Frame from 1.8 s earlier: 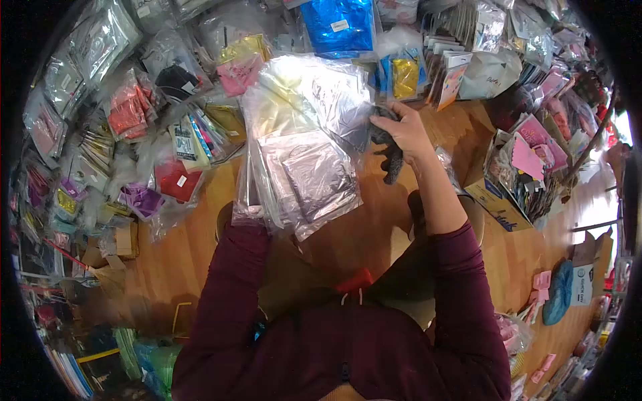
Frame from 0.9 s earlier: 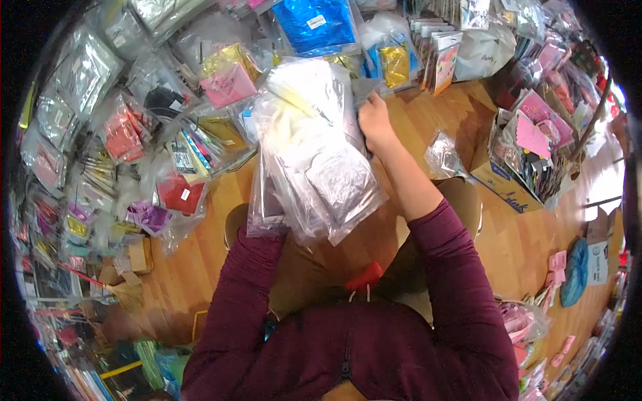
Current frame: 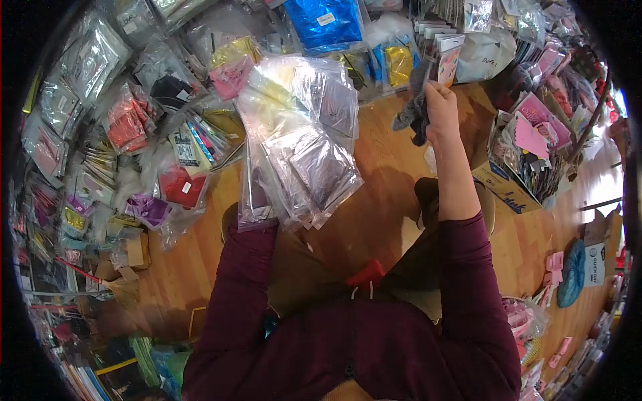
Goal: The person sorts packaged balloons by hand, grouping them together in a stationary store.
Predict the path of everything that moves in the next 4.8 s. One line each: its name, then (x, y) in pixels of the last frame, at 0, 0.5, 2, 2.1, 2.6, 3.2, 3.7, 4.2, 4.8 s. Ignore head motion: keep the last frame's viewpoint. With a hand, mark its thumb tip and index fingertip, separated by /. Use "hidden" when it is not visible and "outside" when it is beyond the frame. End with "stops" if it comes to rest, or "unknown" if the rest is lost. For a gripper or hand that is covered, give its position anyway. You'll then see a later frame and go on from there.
bundle of silver foil balloon packets: (299, 140) (298, 142) (289, 138) (296, 143) (311, 155) (303, 151) (295, 145) (302, 138) (303, 132)
gray dusting cloth: (414, 108) (354, 122) (306, 154) (345, 104) (327, 90) (411, 93) (373, 118) (381, 126) (335, 180)
left hand: (261, 138)/(284, 125) (266, 121)/(290, 110) (258, 125)/(271, 120) (266, 115)/(280, 110) (284, 128)/(302, 124) (256, 157)/(280, 151) (272, 130)/(298, 126) (283, 100)/(308, 98) (285, 100)/(307, 103)
right hand: (420, 84)/(411, 81) (367, 117)/(367, 96) (329, 145)/(310, 122) (344, 112)/(339, 76) (340, 90)/(332, 64) (421, 72)/(410, 67) (365, 88)/(363, 91) (367, 108)/(372, 103) (331, 170)/(318, 157)

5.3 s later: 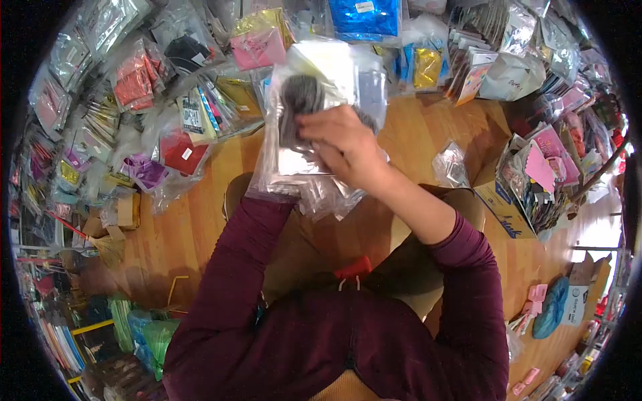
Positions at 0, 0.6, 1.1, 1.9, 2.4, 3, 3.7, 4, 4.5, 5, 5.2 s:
bundle of silver foil balloon packets: (321, 128) (299, 126) (315, 124) (303, 117) (352, 131) (343, 137) (340, 99) (329, 95) (354, 116) (375, 115) (378, 118)
gray dusting cloth: (304, 108) (412, 113) (399, 127) (376, 161) (375, 172) (371, 169) (362, 147) (401, 116) (389, 137) (402, 147) (400, 145)
metal display hook: hidden hidden (251, 134) (246, 130) (312, 158) (302, 128) (286, 91) (284, 88) (298, 87) (317, 72) (333, 78)
left hand: (302, 97)/(319, 101) (293, 98)/(305, 96) (297, 86)/(298, 79) (279, 74)/(271, 62) (350, 113)/(344, 81) (350, 107)/(335, 76) (302, 77)/(320, 70) (272, 73)/(293, 65) (310, 80)/(331, 75) (280, 69)/(278, 54) (346, 86)/(337, 80)
right hand: (323, 143)/(308, 129) (413, 83)/(407, 84) (392, 100)/(393, 103) (364, 161)/(353, 151) (360, 144)/(354, 127) (355, 130)/(350, 116) (340, 118)/(343, 103) (427, 68)/(410, 72) (366, 103)/(384, 89) (403, 83)/(399, 88) (387, 90)/(396, 94)

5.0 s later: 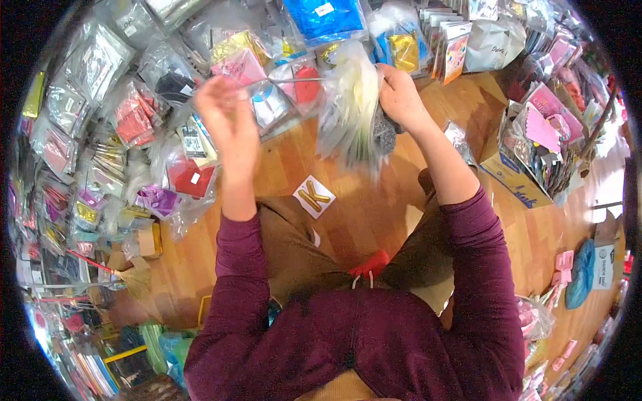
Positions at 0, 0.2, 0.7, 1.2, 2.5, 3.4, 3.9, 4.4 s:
bundle of silver foil balloon packets: (351, 108) (350, 110) (337, 112) (309, 94) (315, 111) (315, 100) (317, 103) (280, 109)
gray dusting cloth: (384, 133) (382, 132) (377, 110) (317, 71) (378, 108) (322, 149) (302, 115) (360, 85)
metal display hook: (281, 81) (298, 83) (335, 89) (295, 82) (286, 83) hidden hidden hidden
left hand: (248, 87)/(244, 74) (307, 87)/(301, 84) (330, 92)/(336, 89) (296, 96)/(311, 86) (275, 89)/(289, 78) (286, 78)/(309, 77) (274, 105)/(289, 88) (237, 109)/(269, 87)
right hand: (370, 72)/(369, 77) (356, 82)/(367, 84) (374, 70)/(374, 69) (329, 88)/(326, 63) (364, 85)/(358, 80) (332, 133)/(323, 126) (297, 143)/(294, 133) (350, 95)/(341, 77)

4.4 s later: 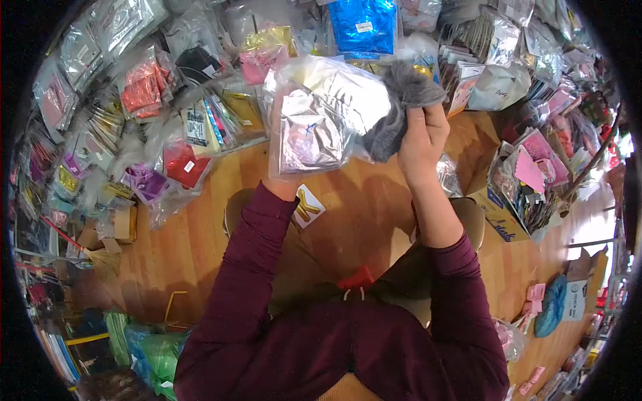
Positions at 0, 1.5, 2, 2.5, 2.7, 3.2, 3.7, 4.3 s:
bundle of silver foil balloon packets: (323, 112) (315, 117) (317, 117) (314, 117) (332, 125) (335, 137) (328, 114) (324, 119)
gray dusting cloth: (401, 108) (386, 122) (418, 107) (367, 137) (426, 133) (339, 101) (373, 78) (424, 133)
left hand: (279, 101)/(317, 88) (287, 124)/(299, 107) (303, 122)/(304, 98) (324, 121)/(328, 104) (309, 100)/(326, 96) (323, 119)/(345, 110) (291, 118)/(325, 102) (280, 107)/(313, 93)
right hand: (390, 115)/(386, 98) (376, 115)/(385, 98) (413, 90)/(413, 79) (364, 134)/(369, 108) (412, 125)/(399, 114) (340, 119)/(345, 94) (371, 97)/(377, 80) (420, 84)/(418, 89)

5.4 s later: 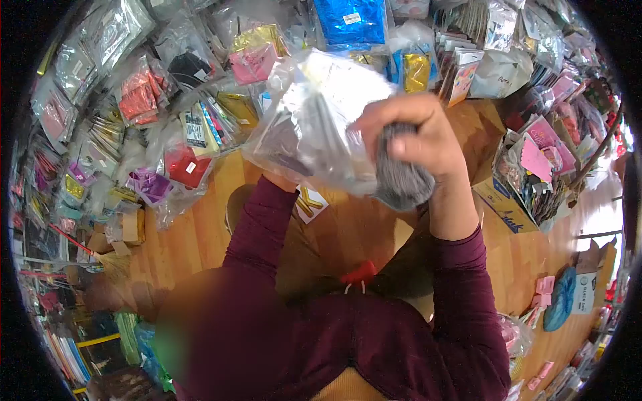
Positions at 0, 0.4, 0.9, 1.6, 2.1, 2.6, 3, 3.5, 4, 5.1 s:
bundle of silver foil balloon packets: (319, 120) (325, 138) (309, 131) (303, 132) (338, 118) (306, 124) (323, 121) (317, 126) (303, 116) (317, 142)
gray dusting cloth: (401, 168) (316, 105) (362, 80) (407, 111) (413, 118) (328, 160) (315, 173) (317, 104) (381, 103) (402, 112)
left hand: (316, 121)/(322, 108) (310, 163)/(315, 143) (312, 140)/(313, 116) (302, 113)/(297, 87) (321, 102)/(305, 81) (298, 92)/(297, 85) (324, 113)/(319, 87) (308, 100)/(315, 87) (258, 104)/(290, 95) (287, 137)/(298, 113)
right hand: (392, 122)/(374, 116) (328, 123)/(328, 82) (371, 91)/(376, 68) (407, 80)/(407, 74) (402, 92)/(405, 87) (336, 162)/(329, 147) (321, 176)/(313, 156) (318, 137)/(325, 91) (380, 96)/(372, 77) (393, 95)/(395, 81)

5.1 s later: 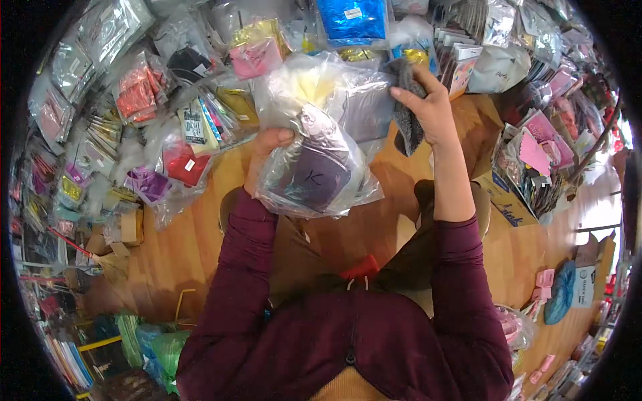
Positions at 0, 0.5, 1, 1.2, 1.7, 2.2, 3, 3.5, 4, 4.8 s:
bundle of silver foil balloon packets: (321, 135) (327, 123) (318, 120) (331, 116) (323, 123) (319, 127) (311, 134) (322, 119) (304, 127) (278, 138)
gray dusting cloth: (406, 105) (417, 105) (340, 155) (325, 160) (389, 126) (322, 119) (399, 114) (384, 143) (418, 204) (314, 201)
left hand: (292, 130)/(302, 106) (322, 108)/(309, 77) (316, 98)/(311, 77) (318, 106)/(319, 83) (311, 119)/(308, 83) unknown
right hand: (397, 88)/(399, 75) (412, 97)/(412, 85) (354, 153)/(347, 138) (337, 165)/(332, 149) (402, 113)/(397, 96) (326, 153)/(319, 108) (406, 83)/(397, 82) (392, 144)/(388, 128) (398, 200)/(391, 169) (314, 192)/(299, 156)

